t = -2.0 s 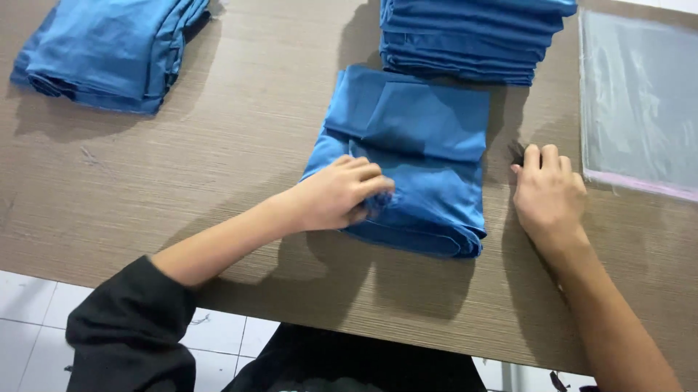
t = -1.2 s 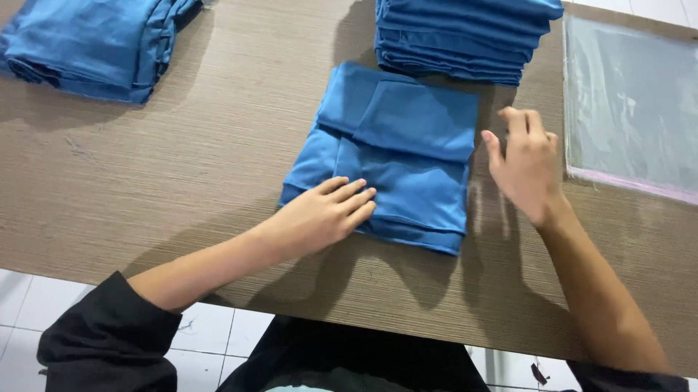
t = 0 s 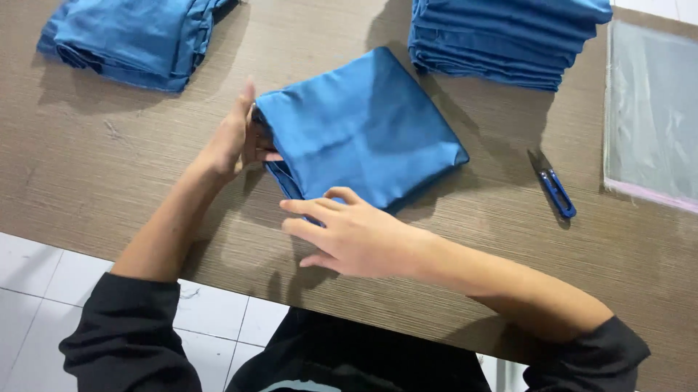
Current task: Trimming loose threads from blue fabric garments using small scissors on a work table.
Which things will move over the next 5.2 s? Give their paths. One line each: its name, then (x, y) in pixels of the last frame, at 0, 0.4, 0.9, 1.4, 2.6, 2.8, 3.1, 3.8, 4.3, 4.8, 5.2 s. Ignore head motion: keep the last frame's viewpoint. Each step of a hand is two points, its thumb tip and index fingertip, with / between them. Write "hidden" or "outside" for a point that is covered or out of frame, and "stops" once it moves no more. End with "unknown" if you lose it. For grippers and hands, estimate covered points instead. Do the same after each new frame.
folded blue garment: (358, 136) (343, 145) (343, 145) (340, 166) (361, 172) (359, 173) (361, 173) (366, 175) (366, 176) (367, 172) (375, 170)
left hand: (255, 82)/(291, 106) (274, 116)/(274, 123) (257, 113)/(259, 117) (251, 119)/(237, 81) (265, 155)/(255, 152) (280, 178)/(255, 186) (275, 227)/(264, 227) (260, 183)/(255, 175) (316, 154)/(291, 137) (306, 142)/(311, 118) (317, 143)/(324, 126)
right hand: (301, 261)/(287, 226) (399, 155)/(401, 118) (378, 187)/(387, 139) (357, 231)/(381, 176) (443, 165)/(454, 171) (432, 148)/(453, 123) (421, 166)/(421, 146) (445, 151)/(465, 130) (437, 159)/(468, 168) (438, 163)/(457, 137) (447, 169)/(459, 119)

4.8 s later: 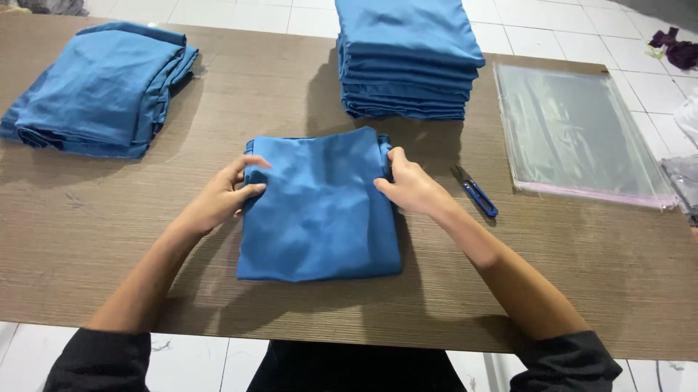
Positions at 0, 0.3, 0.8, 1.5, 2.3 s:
folded blue garment: (320, 205) (325, 201) (408, 21) (407, 13) (407, 7)
left hand: (261, 186)/(263, 165) (270, 184)/(275, 170) (325, 8)/outside (357, 6)/outside (390, 45)/(381, 1)
right hand: (375, 186)/(388, 164) (382, 190)/(385, 149) outside (457, 5)/outside (450, 16)/(468, 5)

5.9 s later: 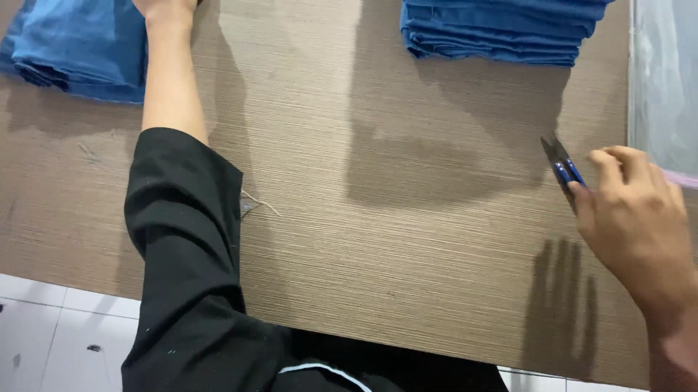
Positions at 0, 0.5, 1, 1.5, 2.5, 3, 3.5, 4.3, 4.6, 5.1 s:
folded blue garment: hidden hidden hidden (143, 121) (163, 121) (299, 106) (365, 98) (464, 186) (443, 211) (424, 212)
small blue thread scissors: (567, 174) (567, 174) (573, 176) (573, 176) (573, 176) (573, 176) (573, 176) (578, 173) (581, 174) (647, 189)
right hand: (573, 193)/(593, 161) (553, 192)/(586, 176) (298, 261)/(291, 215) (212, 290)/(229, 286) (217, 236)/(209, 199) (225, 285)/(220, 269) (414, 277)/(403, 278) (578, 197)/(604, 185) (587, 199)/(601, 178) (624, 197)/(618, 203)

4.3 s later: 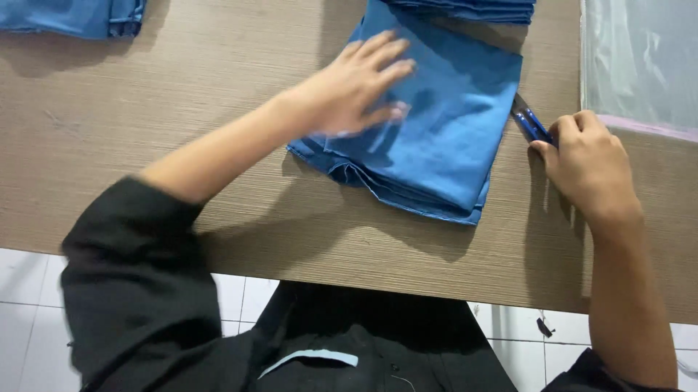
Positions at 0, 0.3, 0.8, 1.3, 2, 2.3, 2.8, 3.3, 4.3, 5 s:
folded blue garment: (420, 120) (398, 138) (386, 153) (385, 150) (385, 150) (384, 157) (385, 154) (385, 148) (378, 144) (384, 135)
small blue thread scissors: (533, 124) (537, 127) (590, 128) (524, 191) (531, 215) (527, 189) (530, 183) (485, 97) (488, 186) (514, 153)
left hand: (404, 116)/(413, 66) (355, 212)/(369, 136) (290, 221)/(350, 183) (320, 206)/(350, 190) (332, 170)/(343, 174) (326, 159)/(313, 172) (339, 180)/(342, 156) (359, 75)/(330, 24) (341, 118)/(339, 131) (365, 79)/(358, 46)
right hand: (533, 146)/(557, 133) (543, 149)/(555, 128) (571, 138)/(566, 144) (504, 214)/(494, 197) (478, 206)/(473, 198) (485, 183)/(483, 188) (485, 171)/(490, 183) (467, 76)/(457, 74) (460, 186)/(458, 180) (481, 150)/(487, 150)

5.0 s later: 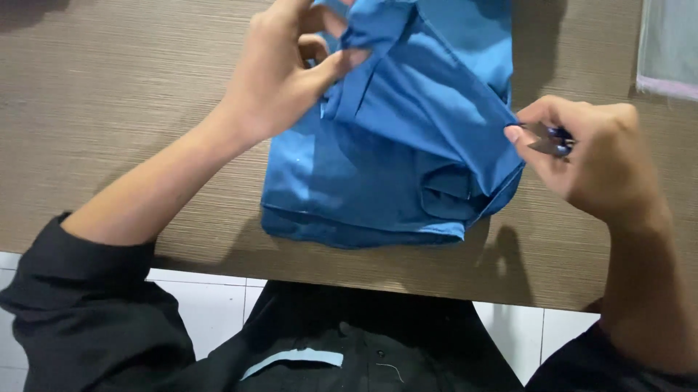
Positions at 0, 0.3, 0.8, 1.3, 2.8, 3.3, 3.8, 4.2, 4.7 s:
folded blue garment: (393, 120) (392, 123) (395, 121) (392, 121) (407, 111) (409, 98) (392, 105) (394, 100) (397, 96)
small blue thread scissors: (554, 139) (528, 173) (477, 191) (493, 162) (498, 88) (485, 83) (416, 193) (432, 200) (469, 120)
left hand: (369, 49)/(359, 1) (415, 36)/(420, 7) (337, 231)/(342, 169) (333, 165)/(324, 116) (359, 173)/(367, 179) (347, 165)/(332, 141) (301, 171)/(302, 175) (318, 143)/(309, 143) (326, 93)/(317, 92)
right hand: (512, 135)/(520, 135) (496, 137)/(509, 128) (460, 184)/(451, 174) (462, 144)/(468, 154) (487, 67)/(485, 56) (461, 75)/(482, 43) (432, 153)/(414, 167) (424, 215)/(426, 167) (476, 117)/(461, 100)

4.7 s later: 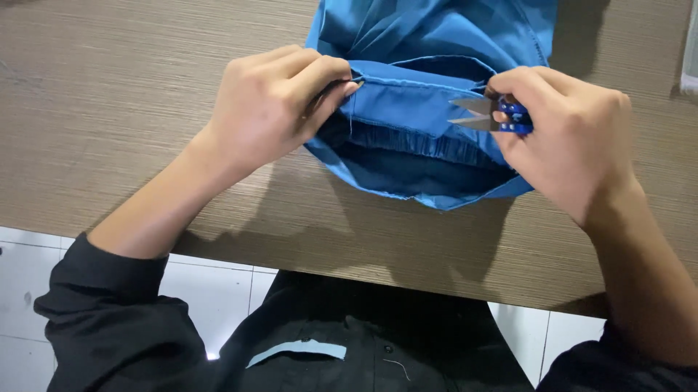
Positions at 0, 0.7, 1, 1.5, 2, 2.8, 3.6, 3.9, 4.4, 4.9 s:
folded blue garment: (428, 87) (425, 77) (423, 77) (423, 77) (422, 75) (425, 73) (422, 77) (417, 81) (416, 79) (429, 77)
small blue thread scissors: (502, 115) (433, 138) (433, 134) (381, 168) (379, 142) (370, 134) (389, 121) (383, 123) (427, 130) (422, 115)
left hand: (354, 82)/(344, 79) (345, 130)/(332, 140) (338, 138)/(335, 145) (340, 133)/(349, 133) (348, 120)/(343, 116) (352, 112)/(344, 113) (238, 216)/(245, 233) (205, 324)/(264, 275) (336, 161)/(326, 138) (324, 109)/(313, 114)
right hand: (509, 113)/(495, 94) (479, 91)/(452, 115) (464, 107)/(440, 110) (372, 195)/(372, 155) (378, 150)/(384, 139) (372, 139)/(377, 138) (380, 133)/(397, 129) (374, 138)/(392, 128) (400, 156)/(424, 121) (422, 122)/(428, 112)

